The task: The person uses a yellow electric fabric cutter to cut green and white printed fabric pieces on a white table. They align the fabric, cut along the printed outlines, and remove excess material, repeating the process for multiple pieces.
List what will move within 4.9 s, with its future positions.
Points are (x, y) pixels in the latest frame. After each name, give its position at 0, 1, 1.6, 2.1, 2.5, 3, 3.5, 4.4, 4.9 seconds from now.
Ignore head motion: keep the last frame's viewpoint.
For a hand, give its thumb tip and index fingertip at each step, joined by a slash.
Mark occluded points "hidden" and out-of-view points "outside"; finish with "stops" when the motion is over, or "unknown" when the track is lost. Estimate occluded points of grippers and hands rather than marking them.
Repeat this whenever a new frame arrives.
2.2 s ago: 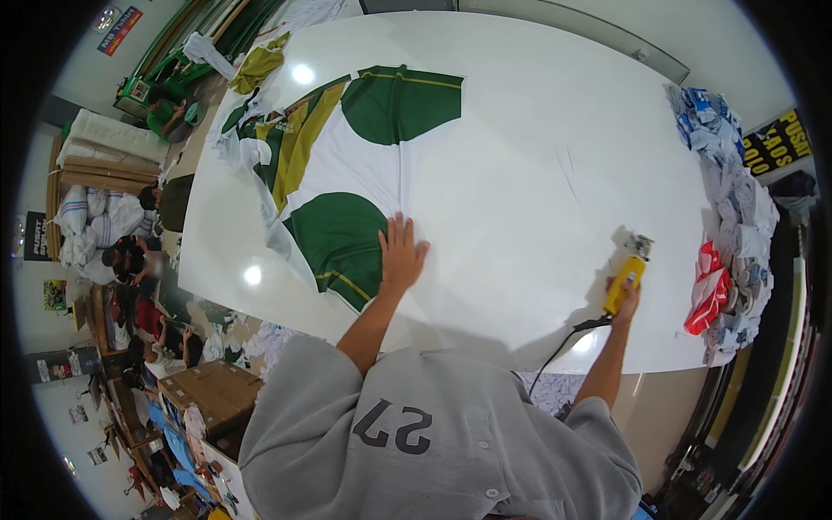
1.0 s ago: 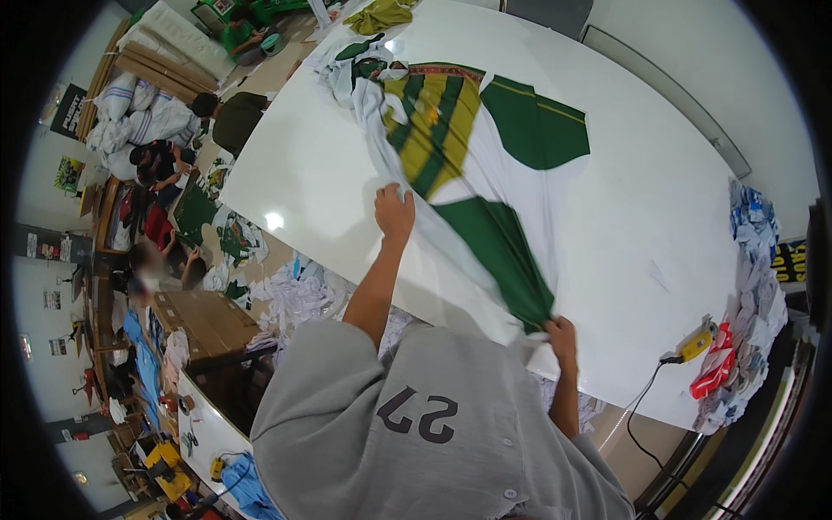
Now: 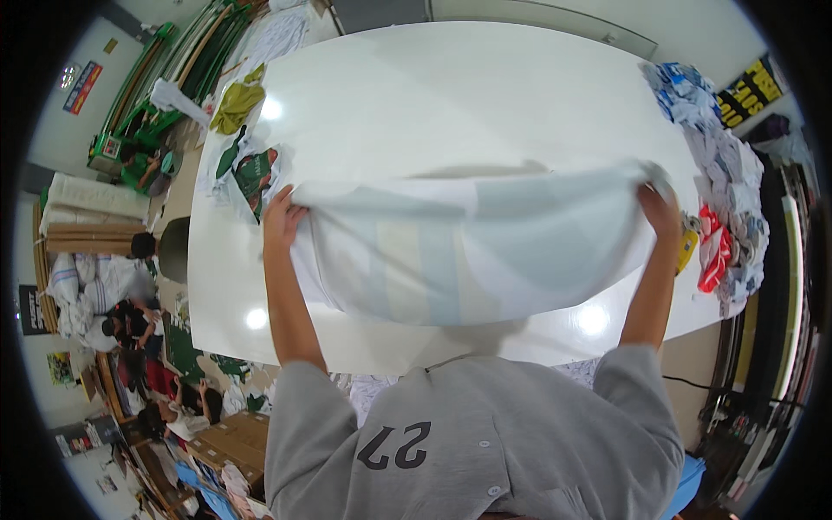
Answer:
yellow electric fabric cutter: (686, 247) (686, 247) (686, 247) (677, 250) (664, 277) (511, 346) (499, 319) (492, 271) (488, 244)
green and yellow striped jersey fabric panel: (435, 247) (407, 137) (401, 167) (403, 187) stops
left hand: (283, 195)/(282, 186) (311, 237)/(303, 225) (335, 268)/(316, 257) (327, 304)/(316, 321) (401, 281)/(392, 265) (476, 291)/(474, 285) (476, 294)/(475, 289) (479, 299)/(476, 292) (482, 301)/(480, 294)
right hand: (640, 194)/(648, 176) (623, 232)/(619, 222) (643, 256)/(648, 247) (676, 236)/(680, 249) (670, 275)/(658, 267) (507, 370)/(531, 337) (499, 344)/(518, 305) (497, 298)/(516, 257) (493, 265)/(517, 226)

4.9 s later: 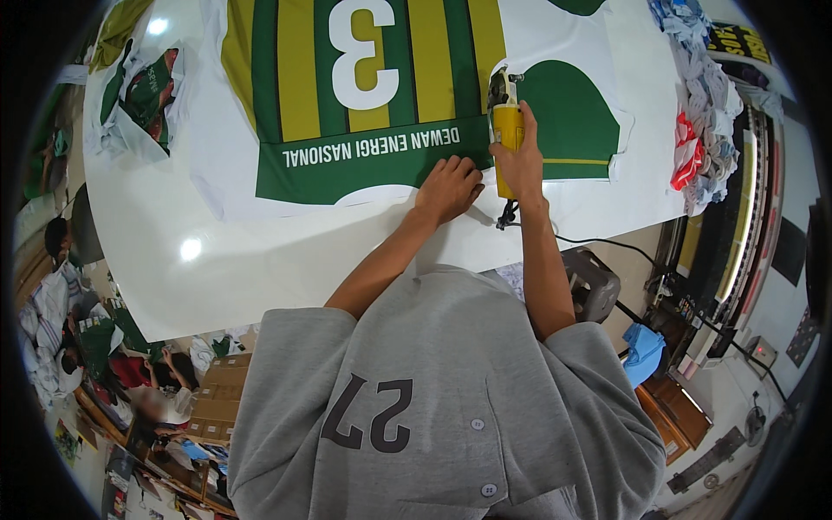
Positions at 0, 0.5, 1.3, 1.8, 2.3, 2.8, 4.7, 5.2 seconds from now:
yellow electric fabric cutter: (507, 126) (510, 99) (531, 98) (529, 54) outside outside (640, 93) (606, 37)
left hand: (479, 187)/(474, 178) (479, 187)/(475, 180) (480, 169)/(483, 159) (480, 162)/(484, 152) (482, 167)/(484, 156) (481, 174)/(485, 161) (585, 184)/(577, 160) (476, 188)/(450, 173)
right hand: (496, 147)/(524, 104) (496, 110)/(532, 78) (517, 117)/(542, 76) (514, 76)/(535, 38) (504, 8)/outside outside (632, 83)/(636, 74) (589, 37)/(593, 11)

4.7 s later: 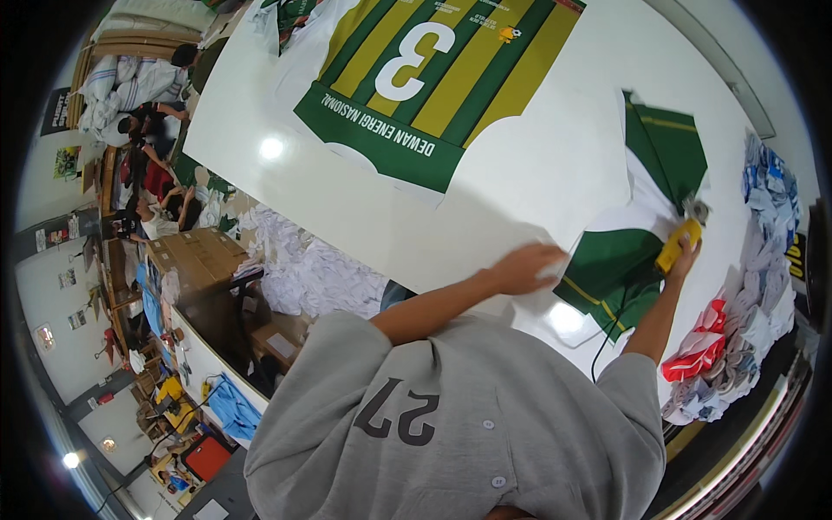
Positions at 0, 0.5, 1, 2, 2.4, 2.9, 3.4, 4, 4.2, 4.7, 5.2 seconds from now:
yellow electric fabric cutter: (680, 240) (640, 133) (552, 56) (535, 272) (536, 268) (522, 251) (483, 229) (479, 255) (472, 262) (461, 253) (458, 236)
green and white sleeve fabric piece: (643, 214) (657, 226) stops
left hand: (549, 280)/(558, 254) (443, 214)/(430, 186) (469, 245)/(452, 213) (481, 273)/(487, 252) (482, 273)/(489, 252) (483, 272)/(489, 251) (485, 274)/(491, 254) (422, 269)/(423, 255) (418, 247)/(417, 232) (427, 242)/(431, 230) (425, 241)/(422, 235)
right hand: (679, 231)/(693, 229) (635, 139)/(657, 120) (550, 55)/(572, 39) (543, 298)/(542, 256) (548, 290)/(538, 249) (535, 274)/(522, 233) (501, 251)/(481, 209) (487, 278)/(485, 234) (471, 287)/(483, 245) (457, 276)/(472, 234) (457, 261)/(469, 217)

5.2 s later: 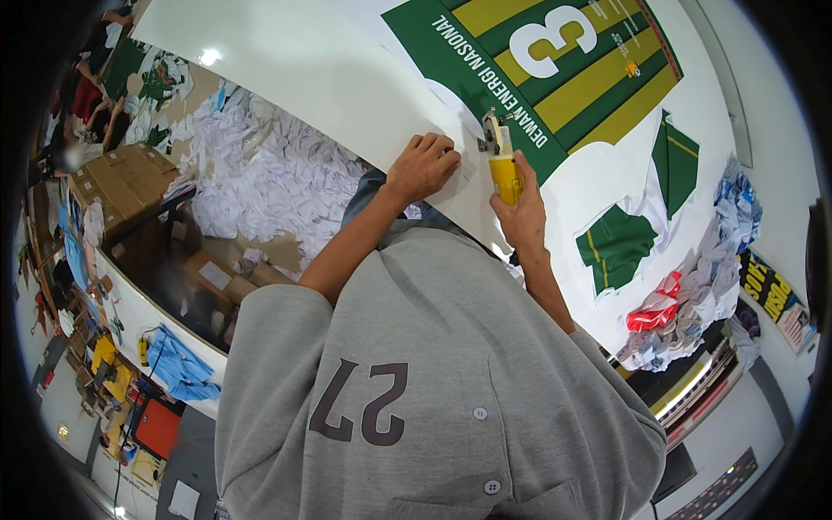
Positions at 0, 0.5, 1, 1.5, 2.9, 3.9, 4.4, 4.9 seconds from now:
yellow electric fabric cutter: (503, 169) (499, 136) (479, 107) (464, 106) (400, 11) (615, 206) (553, 271) (373, 147)
thin white fabric scrap: hidden hidden hidden hidden (433, 112) (459, 115) hidden hidden
left hand: (454, 166)/(454, 160) (457, 161)/(453, 153) (460, 163)/(455, 152) (446, 149)/(445, 133) (342, 61)/(335, 48) (470, 188)/(474, 143) (456, 132)/(469, 128) (356, 38)/(370, 1)
right hand: (497, 195)/(519, 152) (502, 165)/(512, 117) (488, 136)/(486, 85) (475, 135)/(474, 84) (400, 35)/outside (606, 210)/(647, 201) (539, 271)/(583, 271) (342, 162)/(399, 148)

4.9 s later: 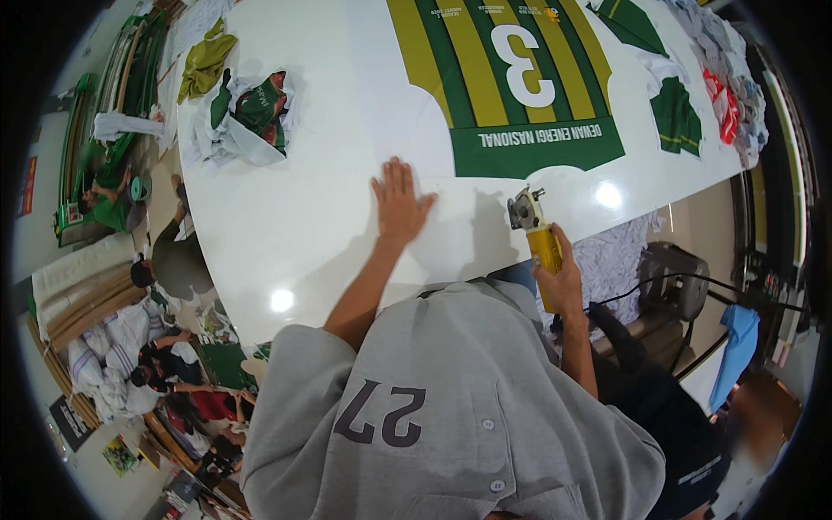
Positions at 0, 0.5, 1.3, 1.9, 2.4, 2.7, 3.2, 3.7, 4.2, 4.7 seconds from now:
yellow electric fabric cutter: (541, 243) (497, 277) (492, 251) (487, 205) (481, 169) (474, 151) (452, 130) (453, 156) (436, 128) (403, 65)
left hand: (431, 195)/(404, 165) (439, 239)/(435, 209) (441, 236)/(446, 214) (442, 235)/(446, 216) (442, 236)/(448, 217) (444, 235)/(447, 217) (445, 235)/(448, 213) (400, 183)/(396, 161) (404, 186)/(398, 161) (405, 191)/(400, 167)
right hand: (537, 270)/(552, 227) (494, 304)/(507, 266) (488, 275)/(500, 237) (487, 231)/(495, 189) (490, 197)/(487, 153) (487, 177)/(475, 134) (474, 151)/(450, 113) (458, 183)/(456, 139) (439, 154)/(442, 110) (404, 83)/(406, 46)

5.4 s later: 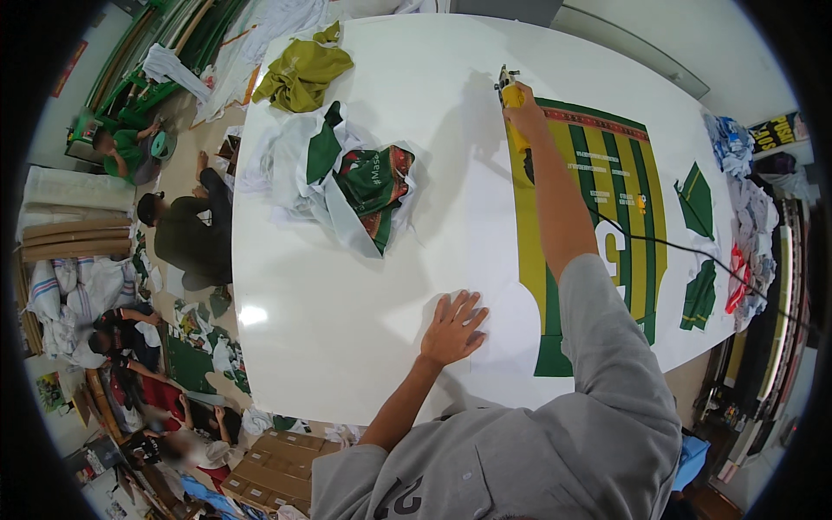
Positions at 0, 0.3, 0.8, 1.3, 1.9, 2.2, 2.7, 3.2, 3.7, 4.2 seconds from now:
yellow electric fabric cutter: (512, 100) (529, 143) (628, 324) (669, 356) (663, 358) (661, 352) (655, 332) (649, 324) (678, 351) (693, 377)
green and yellow striped jersey fabric panel: (598, 224) (598, 224) (598, 224) (598, 224) (558, 271) (486, 311) (473, 370) hidden hidden hidden
green and white sleeve fabric piece: (699, 247) (699, 247) (699, 247) (699, 247) (699, 247) (699, 247) (699, 247) (699, 247) (699, 247) (687, 261)
long white fabric offcut: (494, 266) (494, 288) (467, 264) (425, 412) hidden hidden hidden hidden hidden hidden
left hand: (483, 337)/(486, 310) (482, 331)/(483, 307) (439, 316)/(442, 307) (461, 441)/(455, 435) (472, 350)/(469, 335) (397, 333)/(381, 332) (446, 374)/(449, 364) (376, 372)/(360, 367) (636, 311)/(641, 289) (640, 321)/(648, 298)
right hand: (505, 112)/(518, 83) (519, 160)/(538, 128) (620, 336)/(644, 311) (665, 359)/(683, 343) (659, 363)/(677, 345) (659, 356)/(676, 337) (654, 338)/(671, 311) (645, 330)/(660, 303) (676, 355)/(690, 339) (692, 377)/(701, 373)

